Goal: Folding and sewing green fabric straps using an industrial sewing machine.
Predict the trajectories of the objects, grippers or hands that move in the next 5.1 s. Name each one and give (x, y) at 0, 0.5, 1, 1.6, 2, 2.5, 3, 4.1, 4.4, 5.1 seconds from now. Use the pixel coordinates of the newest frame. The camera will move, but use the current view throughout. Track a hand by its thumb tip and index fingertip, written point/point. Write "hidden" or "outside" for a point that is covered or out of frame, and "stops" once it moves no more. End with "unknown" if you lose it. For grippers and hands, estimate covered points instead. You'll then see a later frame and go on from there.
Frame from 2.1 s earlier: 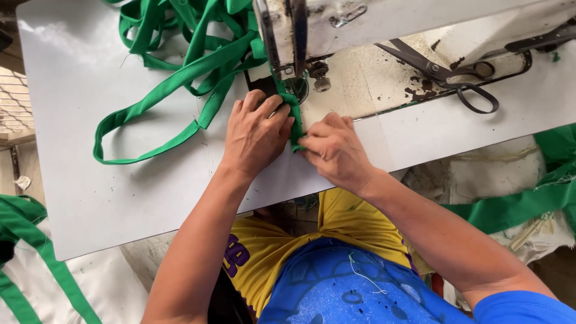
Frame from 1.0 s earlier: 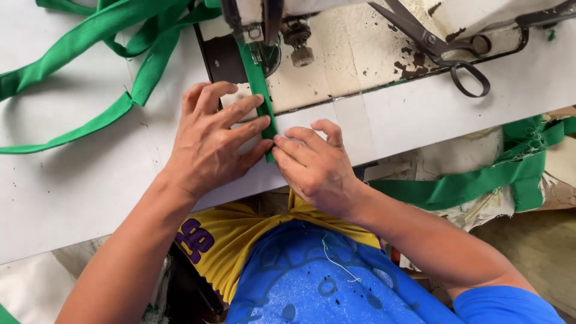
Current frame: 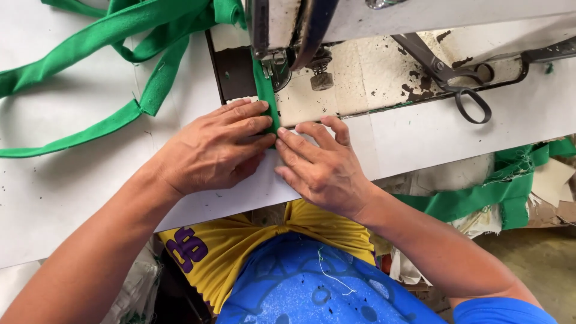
narrow sewn green strap: (262, 81) (260, 71) (241, 58) (239, 18) stops
tangled bunch of green straps: (121, 40) (121, 40) (121, 40) outside outside outside outside outside outside outside
left hand: (265, 152)/(274, 138) (258, 126)/(267, 110) (245, 81)/(258, 68) outside outside outside outside outside outside outside
right hand: (275, 164)/(278, 141) (270, 141)/(276, 111) (280, 139)/(283, 102) (286, 124)/(290, 99) (291, 122)/(292, 105) (294, 118)/(296, 98) (298, 119)/(301, 97) (300, 118)/(302, 97) (304, 117)/(304, 98) (318, 120)/(318, 102)

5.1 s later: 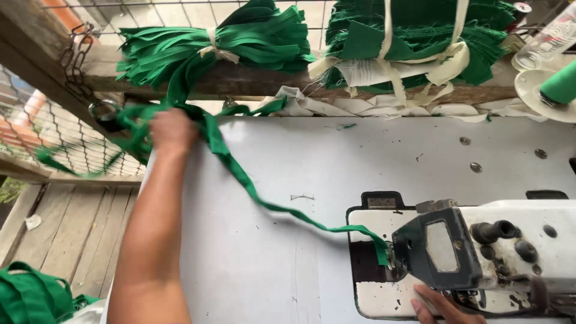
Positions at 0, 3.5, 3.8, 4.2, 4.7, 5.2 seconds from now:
left hand: (181, 127)/(179, 132) outside outside outside outside outside

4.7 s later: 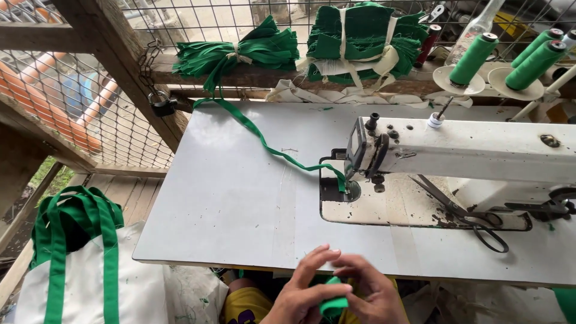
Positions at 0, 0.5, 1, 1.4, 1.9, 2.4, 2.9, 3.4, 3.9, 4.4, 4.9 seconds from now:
wide green fabric strip: (333, 302) (344, 269) (351, 276) (355, 269) (380, 271) (399, 296) (381, 262) (376, 251) (378, 247) (367, 251) (358, 253)
left hand: (318, 297)/(348, 283) (335, 265)/(339, 257) (354, 278)/(359, 261) (365, 272)/(364, 268) (389, 271)/(385, 268) (399, 301)/(398, 278) (373, 257)/(375, 246) (368, 245)/(373, 232) (372, 244)/(376, 241) (361, 244)/(369, 249) (347, 261)/(360, 239)
right hand: (339, 291)/(340, 266) (348, 265)/(354, 267) (371, 295)/(364, 278) (365, 292)/(376, 274) (394, 284)/(395, 270) (395, 287)/(402, 281) (394, 265)/(389, 255) (382, 246)/(383, 242) (382, 245)/(388, 248) (370, 245)/(376, 247) (365, 250)/(364, 245)

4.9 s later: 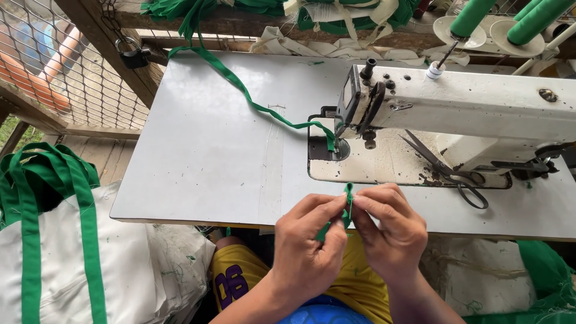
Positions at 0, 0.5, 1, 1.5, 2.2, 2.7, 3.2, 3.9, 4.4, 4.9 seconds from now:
wide green fabric strip: (346, 212) (337, 240) (336, 202) (343, 229) (329, 212) (329, 224) (327, 227) (327, 214) (332, 214) (333, 214)
left hand: (334, 219)/(348, 196) (344, 209)/(343, 202) (334, 192)/(333, 182) (334, 193)/(337, 189) (316, 180)/(320, 181) (323, 185)/(326, 182) (322, 194)/(314, 170) (327, 180)/(324, 166) (342, 179)/(345, 164) (336, 168)/(339, 166)
right hand: (353, 208)/(352, 203) (343, 213)/(346, 206) (332, 213)/(332, 209) (346, 219)/(336, 213) (327, 224)/(334, 214) (326, 213)/(320, 209) (325, 218)/(321, 206) (330, 210)/(324, 206) (341, 210)/(337, 205) (339, 192)/(337, 190)

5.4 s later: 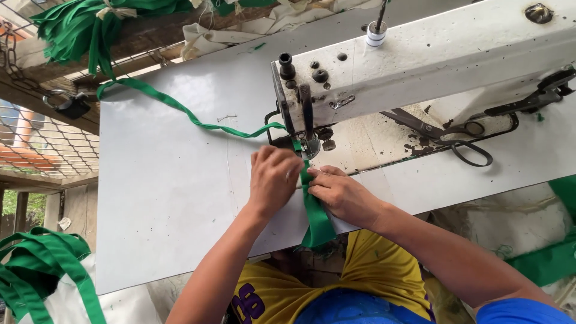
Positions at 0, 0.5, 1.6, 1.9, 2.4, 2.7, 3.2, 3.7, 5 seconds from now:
wide green fabric strip: (315, 214) (317, 211) (319, 207) (319, 209) (318, 217) (312, 246) (329, 250) (332, 249) (328, 262)
left hand: (303, 165)/(301, 163) (303, 163)/(300, 157) (296, 151)/(296, 142) (297, 152)/(297, 141) (324, 281)/(312, 261) (324, 298)/(329, 291) (350, 320)/(346, 308) (356, 323)/(354, 306) outside
right hand: (312, 193)/(311, 193) (308, 178)/(309, 177) (312, 168)/(304, 164) (316, 169)/(308, 162) (327, 269)/(329, 261) outside/(331, 317) (350, 286)/(342, 294) (358, 281)/(346, 285) outside

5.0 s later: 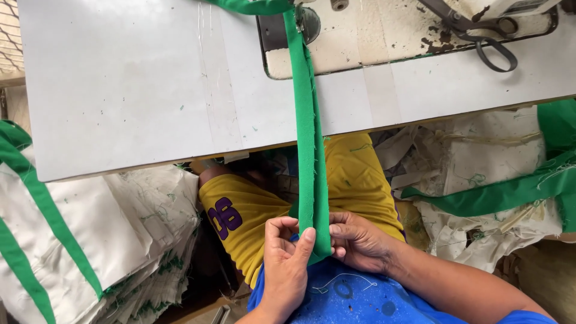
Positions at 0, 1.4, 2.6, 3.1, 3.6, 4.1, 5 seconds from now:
wide green fabric strip: (311, 162) (318, 153) (315, 152) (310, 149) (321, 150) (322, 157) (321, 155)
left hand: (310, 232)/(297, 224) (327, 234)/(325, 241) (326, 237)/(321, 227) (317, 236)/(313, 233) (322, 234)/(320, 227) (321, 141)/(306, 150) (319, 140)/(312, 146)
right hand: (328, 229)/(314, 228) (334, 231)/(344, 240) (334, 238)/(341, 241) (334, 246)/(324, 244) (335, 235)/(324, 221) (338, 223)/(328, 222) (343, 216)/(341, 217)

